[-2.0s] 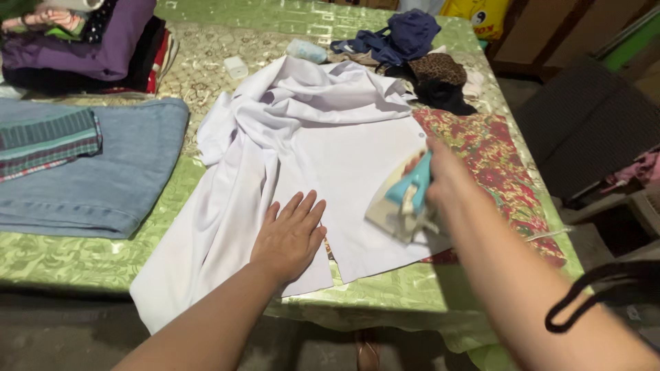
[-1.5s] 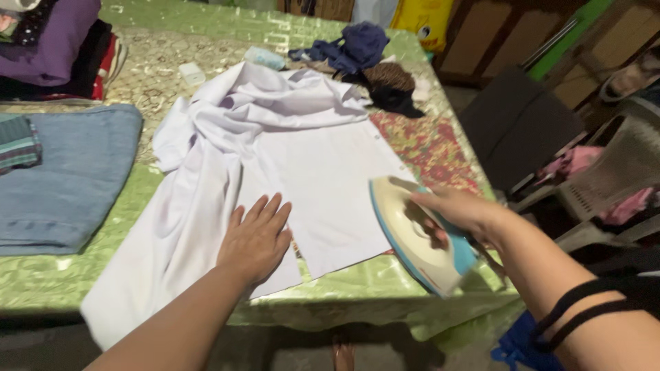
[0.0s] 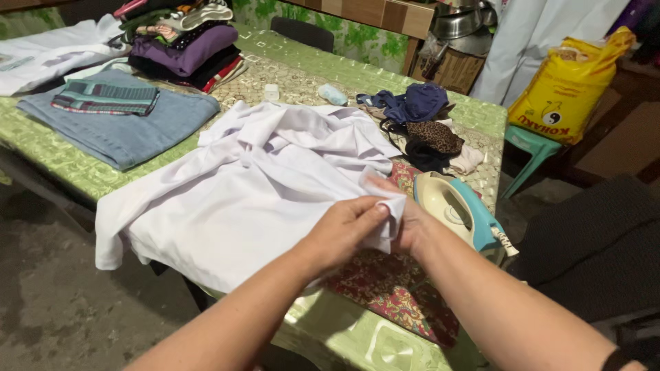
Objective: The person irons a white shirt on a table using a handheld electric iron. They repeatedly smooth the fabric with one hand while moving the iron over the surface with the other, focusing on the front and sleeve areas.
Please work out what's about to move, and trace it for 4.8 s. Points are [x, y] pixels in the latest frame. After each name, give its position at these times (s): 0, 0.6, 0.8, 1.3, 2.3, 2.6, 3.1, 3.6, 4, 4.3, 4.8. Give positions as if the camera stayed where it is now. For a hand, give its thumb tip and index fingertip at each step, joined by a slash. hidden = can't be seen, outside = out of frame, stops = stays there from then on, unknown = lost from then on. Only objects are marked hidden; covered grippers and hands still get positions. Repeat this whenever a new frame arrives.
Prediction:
white shirt: [258, 191] [298, 179] [287, 195] [333, 220] [322, 218] [323, 220] [316, 214] [327, 229] [322, 238] [323, 242] [311, 233]
cream and teal electric iron: [456, 211] [456, 211] [456, 211] [456, 211] [473, 231] [495, 192] [532, 186] [494, 198] [405, 202] [383, 199] [279, 141]
left hand: [386, 208]/[396, 209] [288, 225]/[289, 212] [380, 199]/[393, 202] [344, 211]/[336, 183] [242, 210]/[230, 200] [305, 222]/[289, 207] [412, 251]/[406, 229] [292, 217]/[285, 179] [248, 234]/[240, 233] [259, 221]/[251, 215] [243, 188]/[234, 171]
right hand: [368, 176]/[350, 206] [519, 144]/[497, 146] [480, 139]/[435, 158] [424, 225]/[422, 213] [468, 197]/[494, 200] [520, 170]/[533, 177] [528, 162]/[523, 170] [479, 180]/[480, 186] [428, 179]/[429, 186] [411, 185]/[416, 190] [379, 180]/[392, 186]

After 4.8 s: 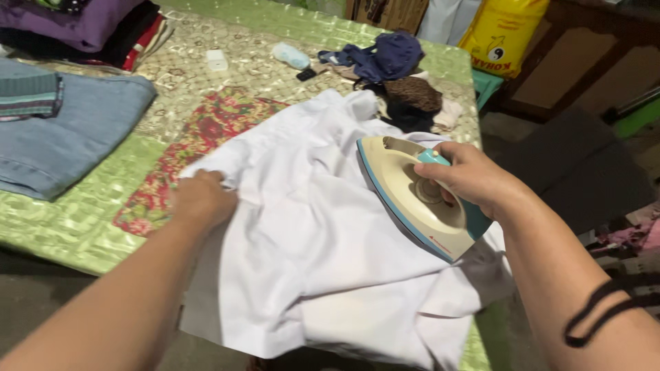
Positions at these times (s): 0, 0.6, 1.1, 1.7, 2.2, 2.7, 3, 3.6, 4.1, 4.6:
white shirt: [325, 227] [320, 222] [366, 215] [334, 183] [377, 206] [383, 217] [368, 223] [357, 229] [323, 232] [337, 231]
cream and teal electric iron: [423, 196] [401, 185] [496, 247] [573, 271] outside outside [548, 264] [413, 207] [382, 200] [385, 192]
left hand: [239, 192]/[221, 173] [287, 171]/[289, 165] [370, 155]/[387, 130] [470, 307]/[445, 262] [551, 238]/[534, 239] [507, 232]/[503, 223] [352, 192]/[347, 184] [286, 165]/[261, 151] [237, 171]/[242, 174] [284, 115]/[312, 131]
right hand: [414, 169]/[421, 170] [419, 161]/[432, 176] [496, 217]/[506, 236] [584, 235]/[587, 251] outside outside [526, 221]/[520, 227] [397, 179]/[418, 185] [367, 179]/[389, 177] [371, 171]/[395, 173]

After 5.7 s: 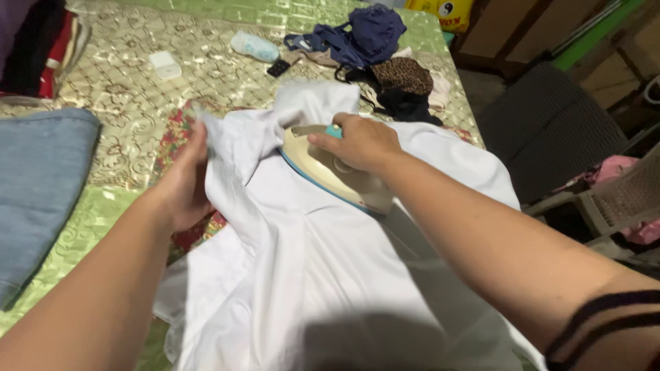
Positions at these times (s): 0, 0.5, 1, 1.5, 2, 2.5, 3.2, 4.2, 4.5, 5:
white shirt: [340, 237] [366, 247] [383, 266] [352, 277] [365, 274] [353, 264] [330, 262] [402, 208] [394, 175] [363, 237]
cream and teal electric iron: [335, 168] [357, 179] [357, 179] [357, 179] [378, 232] [357, 218] [325, 203] [416, 264] [404, 247] [415, 253]
left hand: [199, 121]/[245, 141] [265, 224]/[255, 212] [265, 271]/[245, 285] [220, 324]/[198, 292] [285, 188]/[266, 140] [288, 154]/[276, 138] [256, 124]/[248, 111] [390, 132]/[391, 112] [412, 67]/[419, 46] [384, 169]/[392, 118]
right hand: [309, 141]/[335, 132] [429, 285]/[441, 258] [437, 294]/[442, 297] [416, 307]/[412, 279] [379, 212]/[383, 194] [351, 199]/[358, 182] [309, 185]/[318, 167] [421, 236]/[435, 234] [409, 211]/[427, 211] [418, 209]/[436, 211]

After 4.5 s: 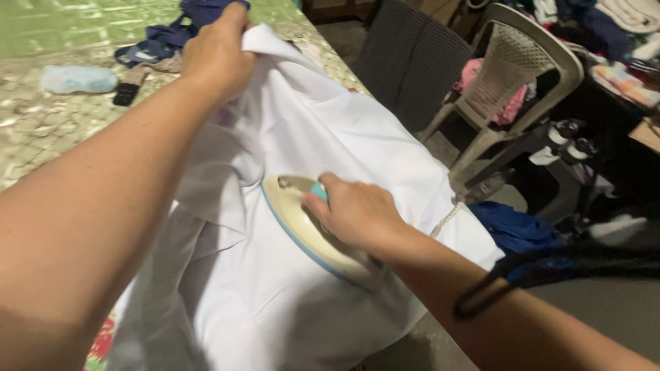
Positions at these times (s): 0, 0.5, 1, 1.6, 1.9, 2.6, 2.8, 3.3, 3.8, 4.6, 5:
white shirt: [284, 165] [279, 240] [280, 231] [273, 247] [271, 247] [290, 267] [291, 255] [277, 269] [266, 295] [273, 249] [272, 227]
cream and teal electric iron: [322, 229] [335, 228] [320, 199] [311, 196] [319, 187] [254, 207] [250, 207] [248, 218] [253, 260] [326, 197] [342, 228]
left hand: [248, 51]/[244, 27] [269, 166]/[252, 111] [158, 115]/[150, 113] [248, 239]/[234, 223] [233, 239]/[196, 226] [151, 252]/[137, 238] [109, 282]/[69, 292] [64, 286]/[66, 276] [46, 310]/[55, 291] [89, 275]/[19, 294] [237, 147]/[200, 109]
right hand: [305, 199]/[325, 188] [314, 191]/[334, 183] [300, 163]/[321, 155] [284, 165]/[309, 157] [290, 153]/[312, 146] [216, 204]/[219, 174] [215, 207]/[223, 182] [211, 220]/[216, 192] [216, 270]/[218, 233] [301, 174]/[317, 162] [321, 202]/[336, 183]

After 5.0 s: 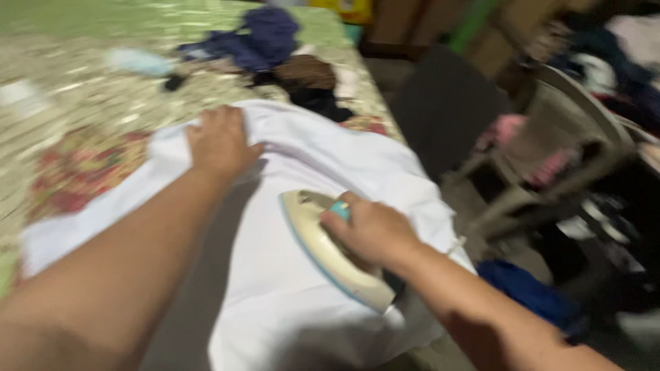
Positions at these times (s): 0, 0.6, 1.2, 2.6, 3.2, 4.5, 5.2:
white shirt: [273, 232] [268, 242] [255, 264] [262, 269] [269, 266] [270, 284] [258, 279]
cream and teal electric iron: [338, 249] [310, 203] [320, 223] [227, 228] [255, 205] [242, 252] [288, 245]
left hand: [260, 150]/[237, 109] [257, 142]/[247, 120] [94, 256]/[38, 258] [89, 281]/[46, 302] [71, 282]/[35, 311] [75, 300]/[51, 303] [60, 309]/[37, 307]
right hand: [322, 217]/[342, 204] [297, 165]/[321, 168] [305, 182]/[328, 187] [208, 221]/[210, 193] [240, 199]/[238, 173] [251, 253]/[259, 221] [257, 237]/[277, 203]

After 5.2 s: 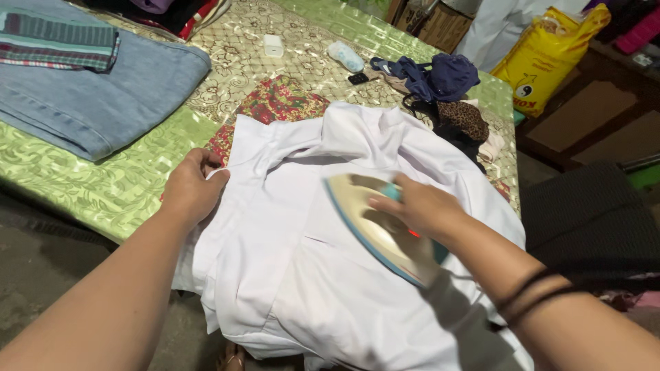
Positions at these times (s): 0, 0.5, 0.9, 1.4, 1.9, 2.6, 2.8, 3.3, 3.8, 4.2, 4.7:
white shirt: [340, 242] [345, 239] [336, 233] [347, 240] [343, 238] [341, 246] [339, 253] [357, 202] [349, 242] [352, 238] [343, 223]
cream and teal electric iron: [384, 227] [354, 191] [400, 281] [420, 236] [424, 219] [375, 210] [343, 208] [324, 250] [440, 271] [426, 258] [402, 289]
left hand: [226, 174]/[215, 165] [257, 178]/[245, 153] [305, 200]/[305, 183] [337, 204]/[333, 173] [336, 204]/[334, 173] [261, 187]/[248, 154] [246, 194]/[230, 169] [239, 191]/[228, 170] [242, 190]/[231, 180] [299, 173]/[274, 178] [288, 154]/[276, 147]
right hand: [370, 203]/[392, 193] [335, 162]/[358, 151] [401, 228]/[423, 234] [423, 185]/[427, 204] [425, 169]/[440, 185] [352, 179]/[370, 180] [317, 174]/[336, 175] [295, 225]/[321, 214] [424, 221]/[449, 231] [411, 211]/[428, 224] [444, 208]/[455, 203]

